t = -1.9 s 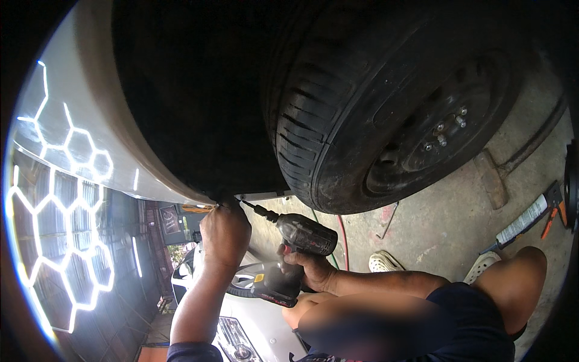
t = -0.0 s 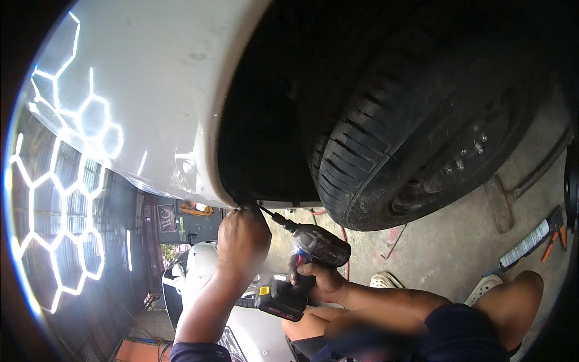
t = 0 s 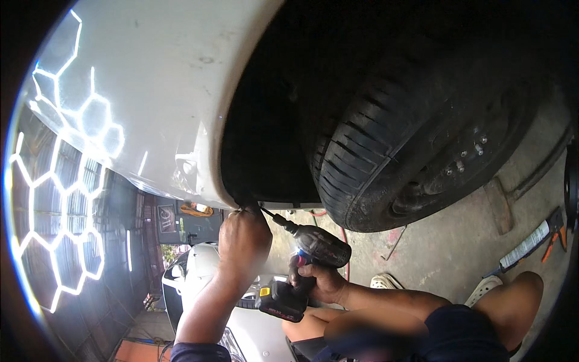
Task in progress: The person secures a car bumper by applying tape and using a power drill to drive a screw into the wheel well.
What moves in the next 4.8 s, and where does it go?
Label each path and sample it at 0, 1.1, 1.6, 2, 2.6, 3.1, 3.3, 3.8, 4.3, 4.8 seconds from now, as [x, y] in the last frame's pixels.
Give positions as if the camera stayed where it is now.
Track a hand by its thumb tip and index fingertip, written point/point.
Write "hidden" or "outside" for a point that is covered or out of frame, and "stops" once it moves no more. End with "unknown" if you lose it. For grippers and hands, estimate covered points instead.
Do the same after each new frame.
black and gray cordless drill: [318, 254] [316, 254] [318, 253] [318, 256] [318, 255] [319, 252] [329, 242] [328, 249] [320, 250] [322, 249]
left hand: [252, 221]/[251, 217] [247, 226]/[242, 214] [249, 224]/[237, 200] [249, 223]/[241, 208] [247, 220]/[240, 201] [252, 225]/[254, 212] [275, 223]/[270, 201] [271, 225]/[265, 206] [264, 224]/[260, 209] [261, 224]/[256, 214]
right hand: [300, 272]/[294, 265] [298, 270]/[293, 262] [301, 266]/[297, 260] [302, 264]/[300, 266] [301, 266]/[298, 265] [305, 267]/[301, 263] [314, 258]/[308, 254] [313, 263]/[307, 259] [308, 265]/[304, 261] [307, 264]/[305, 256]

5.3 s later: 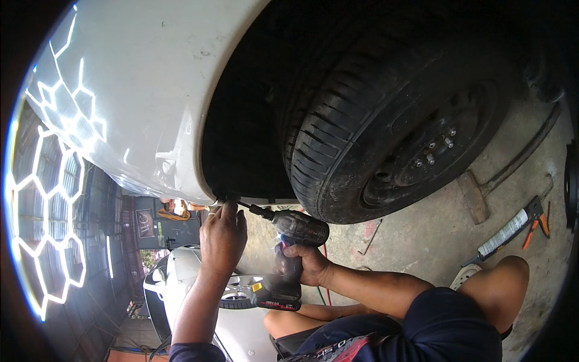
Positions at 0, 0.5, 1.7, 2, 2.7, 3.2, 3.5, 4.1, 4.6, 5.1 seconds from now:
left hand: [237, 216]/[233, 199] [238, 212]/[234, 198] [243, 231]/[222, 196] [241, 229]/[220, 201] [241, 214]/[237, 218] [242, 214]/[233, 214] [244, 215]/[233, 213] [238, 211]/[234, 215] stops
right hand: [286, 253]/[281, 250] [284, 255]/[282, 247] [282, 256]/[275, 250] [278, 258]/[278, 254] [284, 261]/[278, 238] [289, 259]/[277, 234] [290, 259]/[276, 236] stops

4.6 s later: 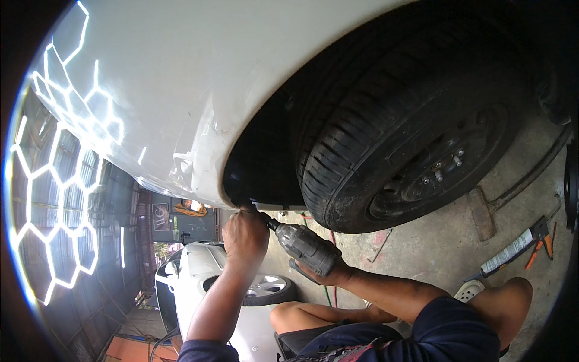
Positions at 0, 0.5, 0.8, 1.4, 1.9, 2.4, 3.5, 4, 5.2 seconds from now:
black and gray cordless drill: [307, 250] [304, 252] [300, 251] [290, 263] [292, 262] [291, 263] [291, 263] [290, 261] [293, 254]
left hand: [252, 217]/[250, 219] [252, 217]/[250, 219] [251, 217]/[248, 220] [246, 216]/[240, 215] [249, 214]/[239, 208] [249, 215]/[239, 208] [246, 210]/[239, 212] [245, 213]/[238, 211] [247, 225]/[240, 215]
right hand: [296, 262]/[286, 240] [293, 263]/[284, 241] [290, 262]/[281, 240] [280, 276]/[279, 249] [273, 276]/[277, 244] [272, 282]/[279, 244] [273, 280]/[276, 248] [269, 283]/[277, 244] [275, 266]/[275, 238]

